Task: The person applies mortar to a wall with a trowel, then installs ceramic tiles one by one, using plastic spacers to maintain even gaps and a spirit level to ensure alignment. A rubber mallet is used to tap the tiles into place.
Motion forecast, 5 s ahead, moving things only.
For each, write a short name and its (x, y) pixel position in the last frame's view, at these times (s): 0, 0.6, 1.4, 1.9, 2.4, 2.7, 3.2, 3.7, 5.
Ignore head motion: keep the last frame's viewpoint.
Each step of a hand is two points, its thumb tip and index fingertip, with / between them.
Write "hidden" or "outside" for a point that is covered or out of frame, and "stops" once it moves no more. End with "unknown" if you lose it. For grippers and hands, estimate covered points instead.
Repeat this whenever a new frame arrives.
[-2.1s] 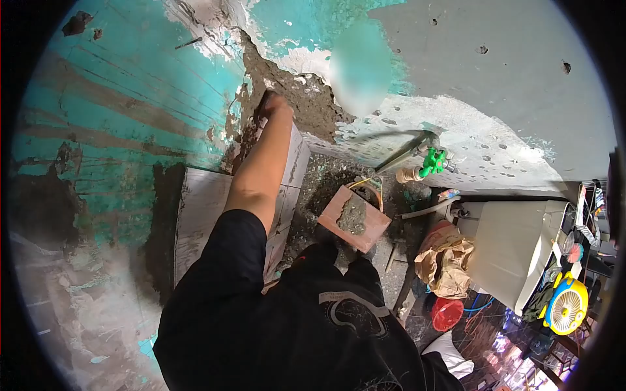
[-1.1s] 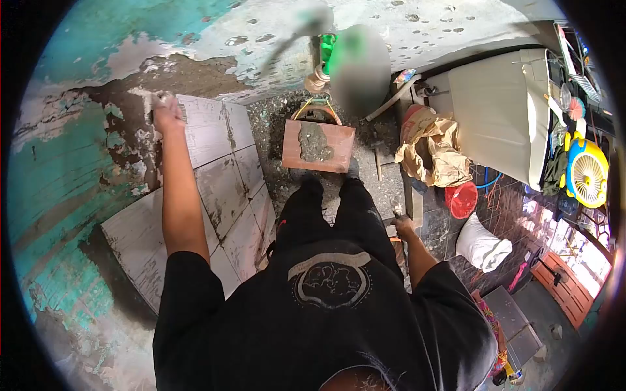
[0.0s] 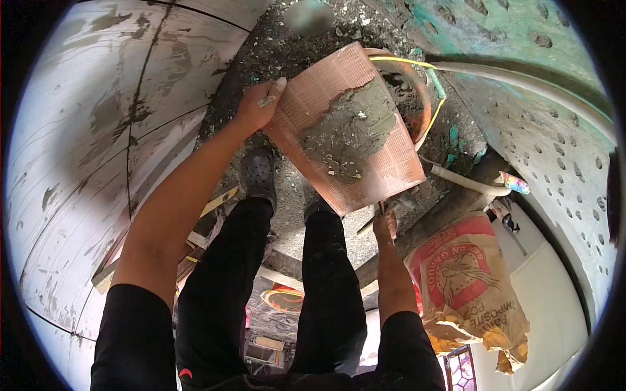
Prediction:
metal-headed hammer: (383, 219) (405, 238) stops
left hand: (284, 81)/(277, 93) (278, 88)/(271, 105) unknown
right hand: (379, 213)/(391, 207) (401, 192)/(387, 191) unknown

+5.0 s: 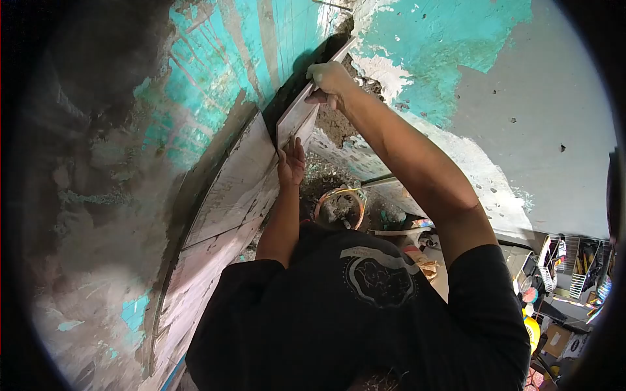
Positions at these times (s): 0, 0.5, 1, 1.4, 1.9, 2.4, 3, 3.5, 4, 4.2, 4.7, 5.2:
white wood-grain ceramic tile with terracotta back: (303, 106) (299, 112) (308, 123) (297, 117) (284, 115) (288, 112) (299, 101) (307, 95) (307, 92) (298, 94) (296, 101) (294, 106)
left hand: (278, 151)/(291, 138) (305, 157)/(305, 151) (318, 94)/(299, 79) (331, 92)/(313, 83) (307, 74)/(290, 57) (295, 68)/(283, 46) (304, 74)/(309, 49) (309, 76)/(313, 54) (317, 81)/(322, 58) (309, 80)/(316, 55) (317, 74)/(329, 55) (308, 88)/(324, 53)
right hand: (308, 71)/(308, 81) (306, 67)/(307, 76) (295, 75)/(294, 74) (294, 141)/(307, 123) (290, 142)/(303, 126) (299, 136)/(301, 125) (292, 135)/(306, 122) (293, 136)/(312, 115) (294, 134)/(313, 113) (296, 135)/(310, 114) (294, 133)/(311, 113) (291, 131)/(310, 113)

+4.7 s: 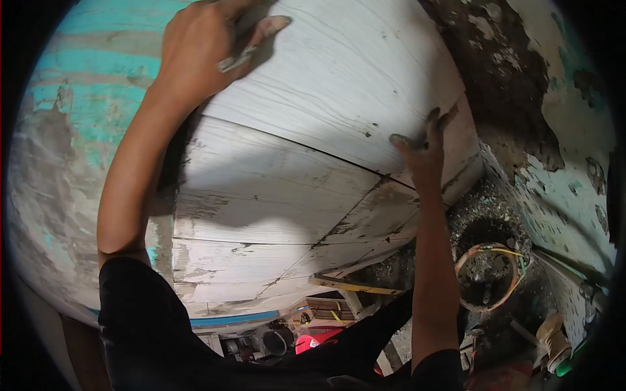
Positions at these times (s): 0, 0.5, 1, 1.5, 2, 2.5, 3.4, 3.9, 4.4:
white wood-grain ceramic tile with terracotta back: (337, 78) (341, 88) (334, 88) (333, 93) (342, 92) (353, 86) (351, 81) (330, 83) (326, 86)
left hand: (279, 15)/outside (307, 47)/outside (301, 47)/outside (209, 49)/(207, 19) (216, 45)/(212, 28) (235, 41)/(219, 34) (210, 53)/(204, 37) (295, 33)/outside (295, 33)/outside

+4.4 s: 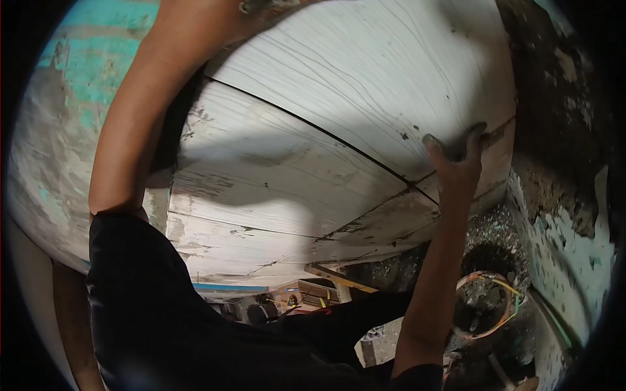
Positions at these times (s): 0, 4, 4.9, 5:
white wood-grain ceramic tile with terracotta back: (377, 73) (424, 89) (404, 94) (408, 97)
right hand: (431, 141)/(482, 124) (505, 182)/(507, 173) (433, 191)/(435, 188) (432, 192)/(434, 189)

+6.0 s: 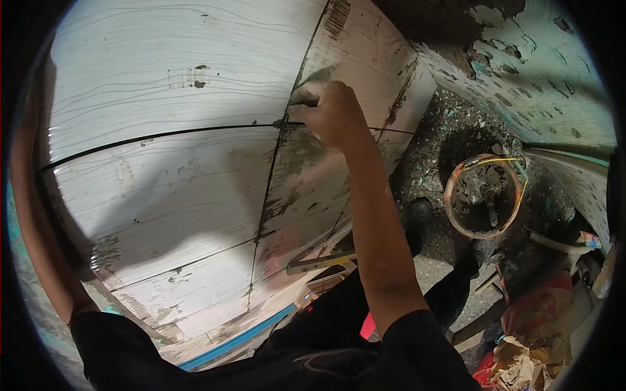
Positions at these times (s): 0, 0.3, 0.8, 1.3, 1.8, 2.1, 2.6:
white wood-grain ceramic tile with terracotta back: (178, 57) (178, 54) (173, 17) (174, 18) (174, 44) (174, 49) (141, 55)
right hand: (294, 107)/(297, 99) (290, 110)/(299, 100) (273, 107)/(312, 58) (270, 106)/(306, 57) (294, 97)/(315, 56) (299, 116)/(303, 98) (298, 115)/(302, 99)

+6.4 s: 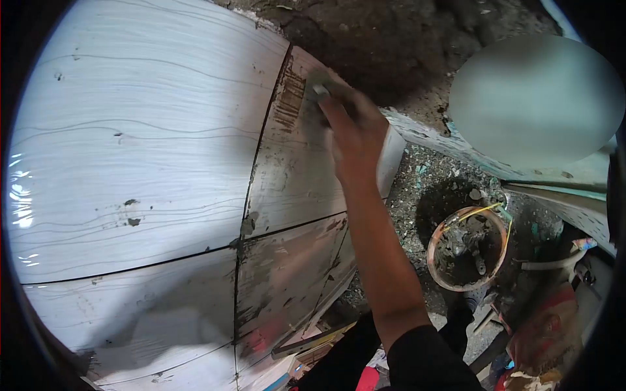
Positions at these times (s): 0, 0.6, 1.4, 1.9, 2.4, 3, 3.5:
white wood-grain ceramic tile with terracotta back: (142, 137) (122, 130) (113, 168) (105, 179) (79, 212) (105, 171) (74, 144)
right hand: (318, 88)/(320, 83) (286, 62)/(290, 61) (269, 78)/(289, 55) (246, 233)/(261, 179) (258, 277)/(249, 253) (238, 243)/(249, 204) (243, 181)/(276, 132)

